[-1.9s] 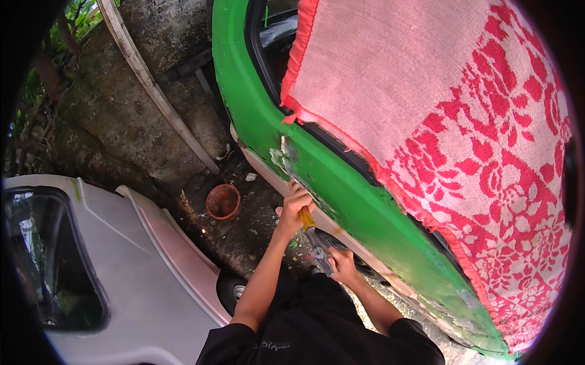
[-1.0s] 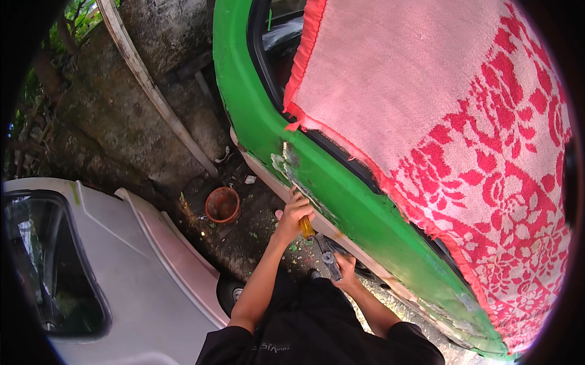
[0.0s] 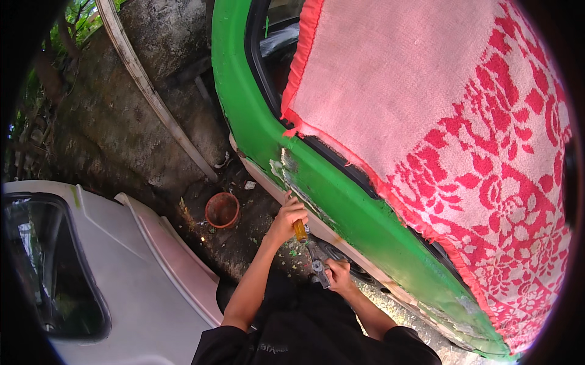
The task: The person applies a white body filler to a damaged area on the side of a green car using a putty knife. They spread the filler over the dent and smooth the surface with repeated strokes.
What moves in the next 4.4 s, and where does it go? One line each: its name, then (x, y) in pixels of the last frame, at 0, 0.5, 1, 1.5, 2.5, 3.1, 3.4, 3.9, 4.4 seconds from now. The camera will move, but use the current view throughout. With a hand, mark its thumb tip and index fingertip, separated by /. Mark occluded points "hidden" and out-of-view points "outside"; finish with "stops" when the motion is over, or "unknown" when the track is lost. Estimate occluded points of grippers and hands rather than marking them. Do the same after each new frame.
metal body hammer: (318, 266) (315, 261) (316, 260) (315, 255) (325, 265) (326, 264) (327, 262) (326, 265) (327, 280)

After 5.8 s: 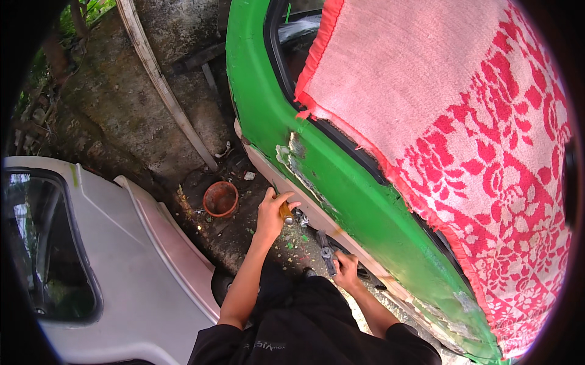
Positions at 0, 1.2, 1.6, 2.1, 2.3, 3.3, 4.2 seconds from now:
yellow-handled screwdriver: (284, 209) (299, 213) (306, 205) (302, 206) (302, 207) (303, 203) (299, 202)
left hand: (296, 207)/(293, 193) (302, 216)/(302, 211) (303, 193)/(316, 197) (299, 191)/(305, 199) (299, 189)/(305, 198) (299, 186)/(305, 192) (297, 186)/(301, 192)

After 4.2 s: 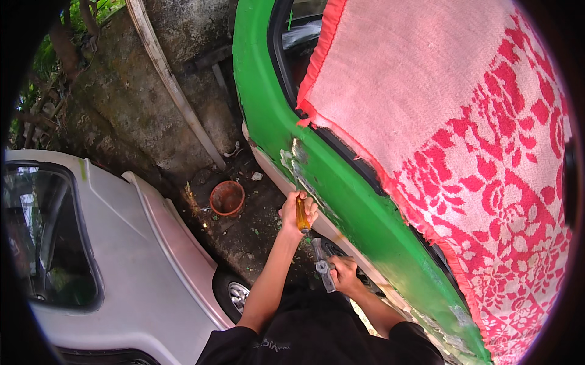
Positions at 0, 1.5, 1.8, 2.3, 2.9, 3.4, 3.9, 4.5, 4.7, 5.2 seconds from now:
metal body hammer: (323, 266) (316, 258) (324, 266) (325, 253) (318, 259) (317, 256) (311, 259) (315, 248) (325, 261) (322, 255)

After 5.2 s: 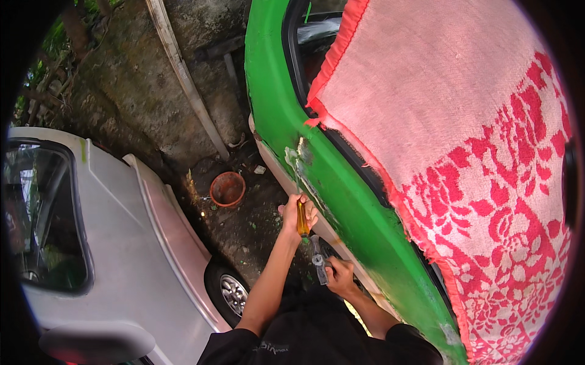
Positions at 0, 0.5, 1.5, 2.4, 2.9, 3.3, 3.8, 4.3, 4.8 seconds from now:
yellow-handled screwdriver: (301, 210) (301, 209) (301, 208) (302, 205) (304, 204) (297, 199) (302, 208) stops
metal body hammer: (318, 260) (315, 269) (320, 257) (315, 250) (312, 249) (328, 256) (323, 251) stops

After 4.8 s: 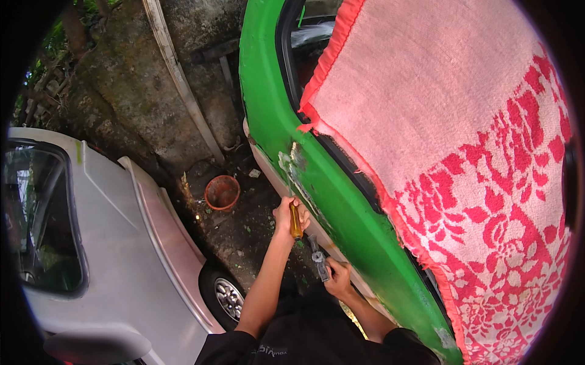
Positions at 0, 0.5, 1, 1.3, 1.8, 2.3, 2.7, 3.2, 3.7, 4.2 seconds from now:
metal body hammer: (318, 257) (317, 258) (317, 256) (316, 254) (314, 253) (313, 258) (312, 256) (304, 249) (311, 244) (315, 244)
left hand: (292, 195)/(296, 205) (292, 194)/(295, 202) (287, 186)/(290, 193) (289, 188)/(293, 195) (294, 194)/(297, 202) (294, 191)/(297, 198) (294, 193)/(296, 202) (293, 191)/(296, 197) stops
right hand: (322, 265)/(324, 264) (320, 264)/(323, 264) (321, 264)/(323, 265) (320, 262)/(322, 263) (319, 260)/(321, 260) (318, 262)/(324, 261) (318, 261)/(323, 262) (314, 258)/(321, 259) (317, 254)/(323, 252) (319, 252)/(321, 248)

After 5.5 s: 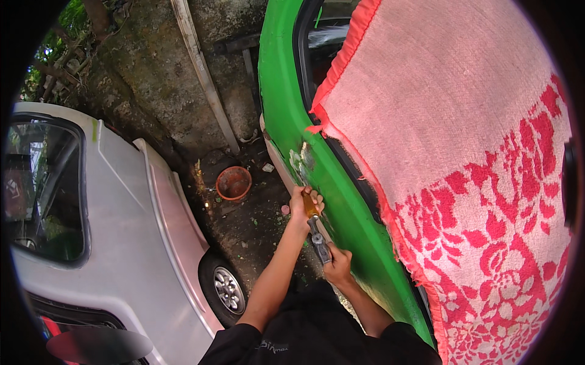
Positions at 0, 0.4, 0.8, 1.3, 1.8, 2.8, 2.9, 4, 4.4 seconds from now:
yellow-handled screwdriver: (308, 201) (307, 200) (307, 202) (268, 208) (289, 210) (297, 208) (296, 209) (301, 200) (302, 199)
metal body hammer: (318, 239) (322, 235) (333, 241) (324, 232) (326, 230) (333, 235) (333, 236) (311, 249) (314, 243)
left hand: (305, 185)/(308, 191) (304, 185)/(309, 191) (303, 185)/(307, 191) (266, 194)/(268, 197) (291, 191)/(292, 198) (297, 190)/(298, 198) (297, 191)/(299, 199) (300, 183)/(301, 190) (300, 183)/(301, 189)
right hand: (323, 249)/(324, 247) (328, 249)/(328, 247) (330, 248)/(328, 247) (324, 247)/(324, 252) (325, 244)/(326, 250) (331, 251)/(331, 258) (331, 251)/(331, 258) (319, 256)/(322, 255) (317, 250)/(320, 247)

